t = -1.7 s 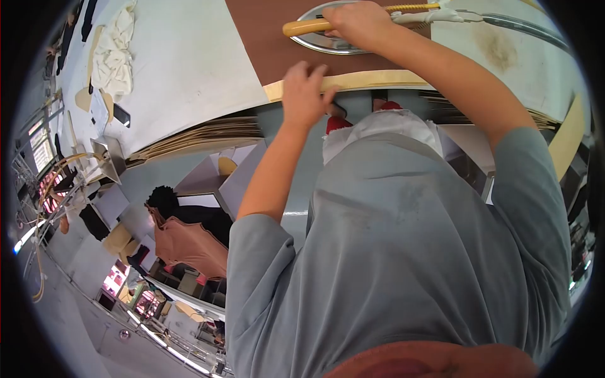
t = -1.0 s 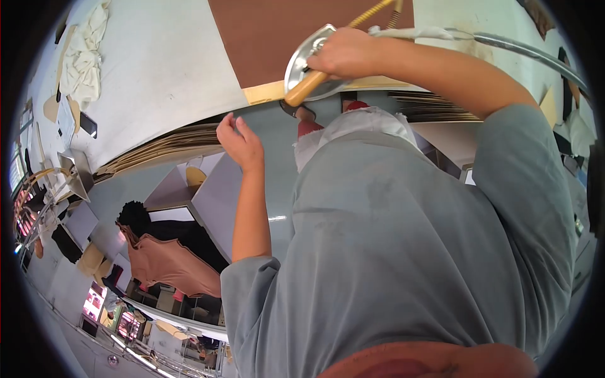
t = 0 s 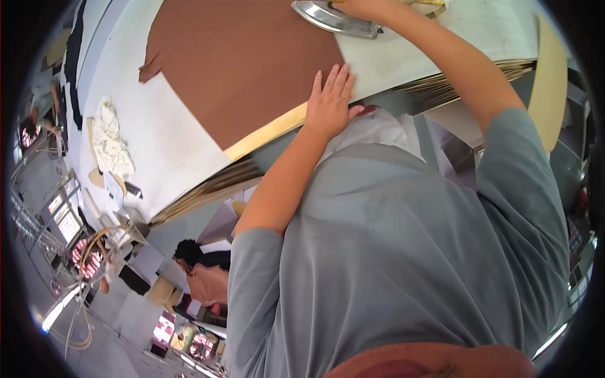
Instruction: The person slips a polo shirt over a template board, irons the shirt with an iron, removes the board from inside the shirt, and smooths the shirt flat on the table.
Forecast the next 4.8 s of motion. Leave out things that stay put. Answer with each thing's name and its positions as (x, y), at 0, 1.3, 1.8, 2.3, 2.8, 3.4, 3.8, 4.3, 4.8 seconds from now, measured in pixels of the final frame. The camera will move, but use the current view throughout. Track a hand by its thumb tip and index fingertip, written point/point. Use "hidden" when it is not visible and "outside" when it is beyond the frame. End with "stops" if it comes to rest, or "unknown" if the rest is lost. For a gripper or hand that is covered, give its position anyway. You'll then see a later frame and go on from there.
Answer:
steam iron with wooden handle: (336, 17) (260, 137) (413, 53) (424, 14) stops
brown polo shirt: (241, 57) (241, 57) (241, 57) (241, 57) outside (231, 4) (247, 34) (249, 41) (244, 32)
tan template board: (274, 129) (274, 129) (274, 129) (274, 129) (198, 53) (299, 97) (294, 96) outside outside
left hand: (360, 106)/(351, 75) (280, 217)/(292, 214) (207, 160)/(208, 158) (179, 118)/(192, 114) (232, 53)/(249, 40) (180, 114)/(193, 105) (212, 140)/(224, 134) (212, 142)/(223, 137) (207, 124)/(206, 124)
right hand: outside (260, 146)/(251, 135) (422, 53)/(426, 34) (262, 144)/(237, 129) (201, 140)/(171, 117) (320, 110)/(310, 96) (312, 96)/(303, 92) (356, 36)/(348, 34) (350, 64)/(353, 49)

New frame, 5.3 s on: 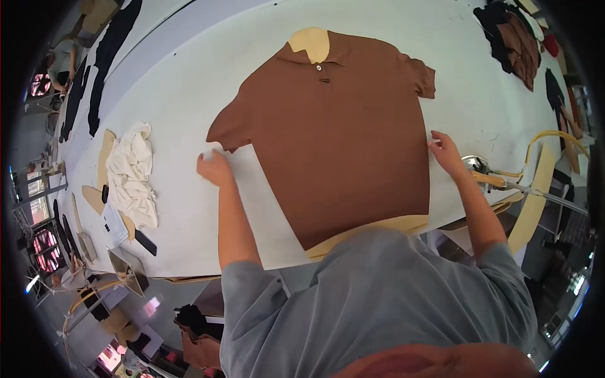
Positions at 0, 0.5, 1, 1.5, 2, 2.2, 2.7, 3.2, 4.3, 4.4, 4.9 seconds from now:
steam iron with wooden handle: (479, 172) (479, 172) (479, 172) (479, 172) (479, 172) (471, 177) (397, 60) (287, 50) (366, 41) (354, 42) (262, 75)
brown polo shirt: (336, 142) (343, 140) (348, 140) (357, 139) stops
left hand: (220, 145)/(211, 143) (296, 69)/(288, 54) (326, 76)/(322, 61) (341, 80)/(325, 65) (340, 80)/(323, 66) (341, 80)/(321, 66) (343, 81)/(322, 67) (343, 80)/(324, 67) (344, 83)/(326, 70) stops
right hand: (429, 141)/(431, 132) (337, 67)/(333, 57) (332, 73)/(329, 63) (424, 102)/(425, 103) (474, 142)/(477, 126) (484, 189)/(491, 171) (415, 59)/(416, 54) (288, 45)/(295, 37) (368, 31)/(378, 33) (356, 31)/(368, 33) (261, 67)/(265, 58)

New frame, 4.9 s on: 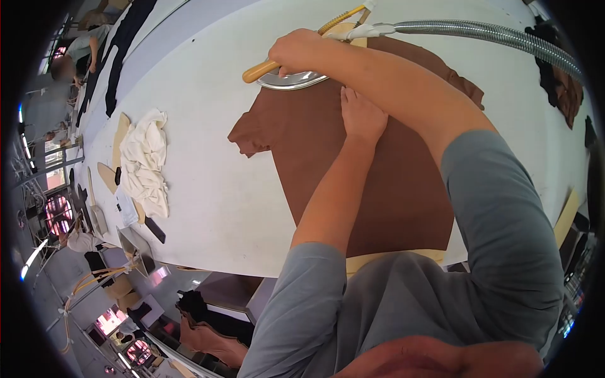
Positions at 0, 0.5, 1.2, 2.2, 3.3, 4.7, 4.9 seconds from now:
steam iron with wooden handle: (288, 74) (426, 49) (302, 160) (392, 198) (411, 273) (433, 269) (409, 286)
left hand: (385, 98)/(363, 79) (388, 98)/(369, 80) (392, 230)/(394, 211) (392, 266)/(406, 254) (353, 277)/(345, 267) (407, 271)/(401, 258) (384, 277)/(377, 263)
right hand: (286, 67)/(293, 56) (411, 36)/(420, 39) (310, 138)/(317, 134) (396, 181)/(402, 173) (407, 251)/(414, 243) (428, 247)/(437, 238) (407, 262)/(417, 254)

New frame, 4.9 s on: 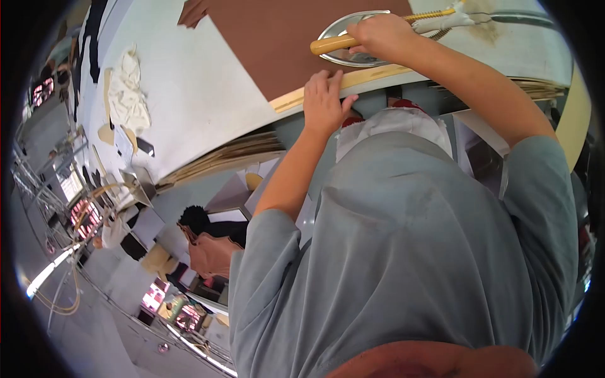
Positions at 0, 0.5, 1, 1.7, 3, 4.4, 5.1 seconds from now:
steam iron with wooden handle: (350, 44) (294, 75) (422, 47) (366, 32) (444, 50) (488, 23) (488, 23)
left hand: (349, 88)/(330, 67) (283, 129)/(267, 120) (320, 105)/(303, 89) (371, 91)/(356, 67) (219, 109)/(201, 106) unknown
right hand: (357, 44)/(365, 32) (299, 82)/(297, 71) (425, 34)/(425, 20) (377, 27)/(378, 17) (454, 70)/(464, 66) unknown

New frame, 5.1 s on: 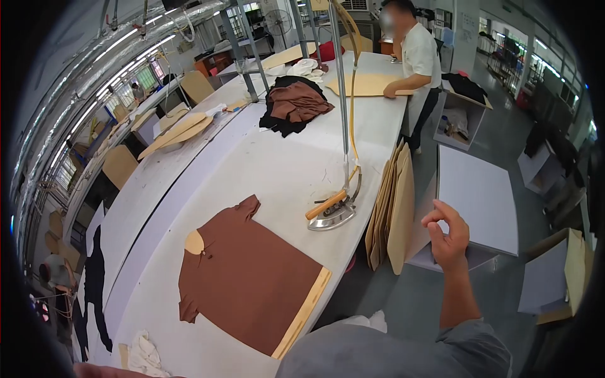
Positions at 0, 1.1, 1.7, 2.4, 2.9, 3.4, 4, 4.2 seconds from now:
tan template board: (304, 312) (304, 312) (304, 312) (304, 312) (304, 312) (305, 316) (294, 314) (287, 312)

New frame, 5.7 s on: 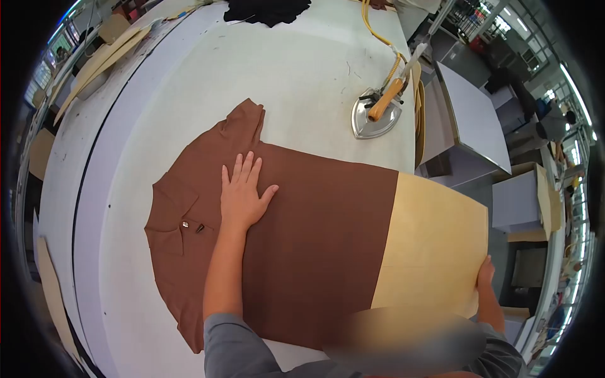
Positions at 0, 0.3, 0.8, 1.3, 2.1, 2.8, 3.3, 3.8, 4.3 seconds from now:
brown polo shirt: (279, 236) (279, 236) (279, 236) (279, 236) (265, 246) (265, 239) (267, 233) (270, 253) (263, 252)
tan template board: (430, 246) (448, 268) (493, 243) (204, 371) outside stops
left hand: (271, 187)/(255, 159) (280, 191)/(263, 166) (430, 297)/(432, 285) outside (336, 343)/(334, 347) (338, 343)/(344, 341) (337, 334)/(336, 341) (330, 339)/(334, 337) (315, 315)/(285, 325)
right hand: (487, 257)/(478, 262) (512, 288)/(502, 288) (513, 266)/(501, 263) (441, 261)/(432, 253) (391, 198)/(388, 187) (378, 193)/(374, 187) (380, 186)/(382, 189) (379, 187)/(382, 186) (340, 249)/(314, 240)

